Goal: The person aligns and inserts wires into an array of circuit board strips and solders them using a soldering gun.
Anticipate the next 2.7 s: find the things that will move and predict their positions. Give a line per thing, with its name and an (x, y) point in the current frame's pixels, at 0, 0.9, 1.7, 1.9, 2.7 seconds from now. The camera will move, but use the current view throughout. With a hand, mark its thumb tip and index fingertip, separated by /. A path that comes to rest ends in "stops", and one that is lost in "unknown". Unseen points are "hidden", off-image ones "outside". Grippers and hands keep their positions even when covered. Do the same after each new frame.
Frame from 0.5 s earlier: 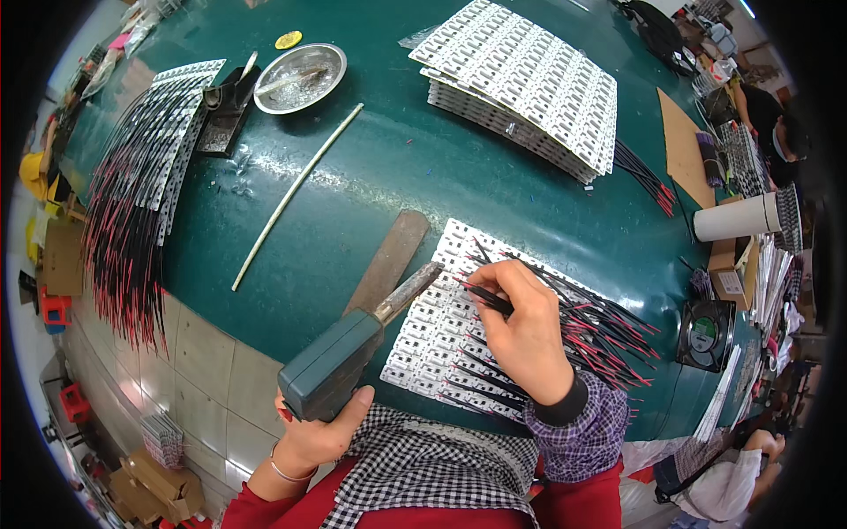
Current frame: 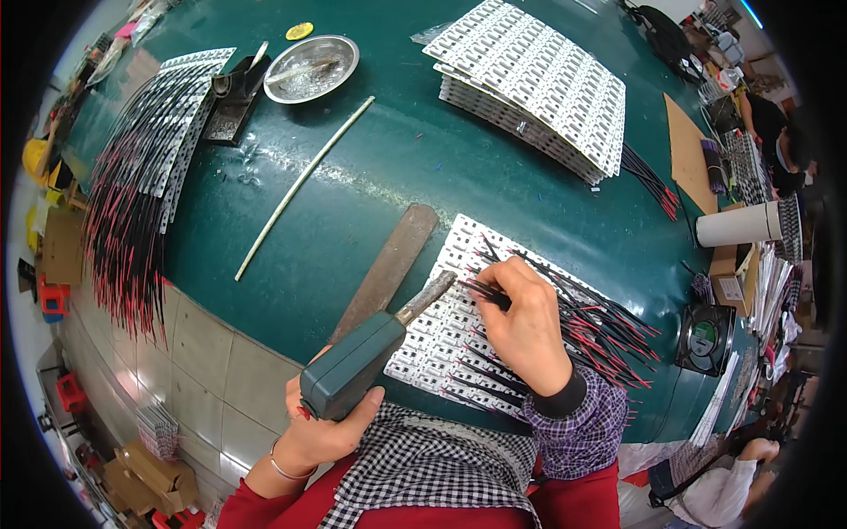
dark green soldering gun: (365, 352) (372, 354) (370, 356) (344, 359) (369, 355)
left hand: (377, 395)/(365, 361) (379, 397)/(373, 370) (379, 398)/(371, 375) (368, 407)/(360, 378) (379, 396)/(370, 372)

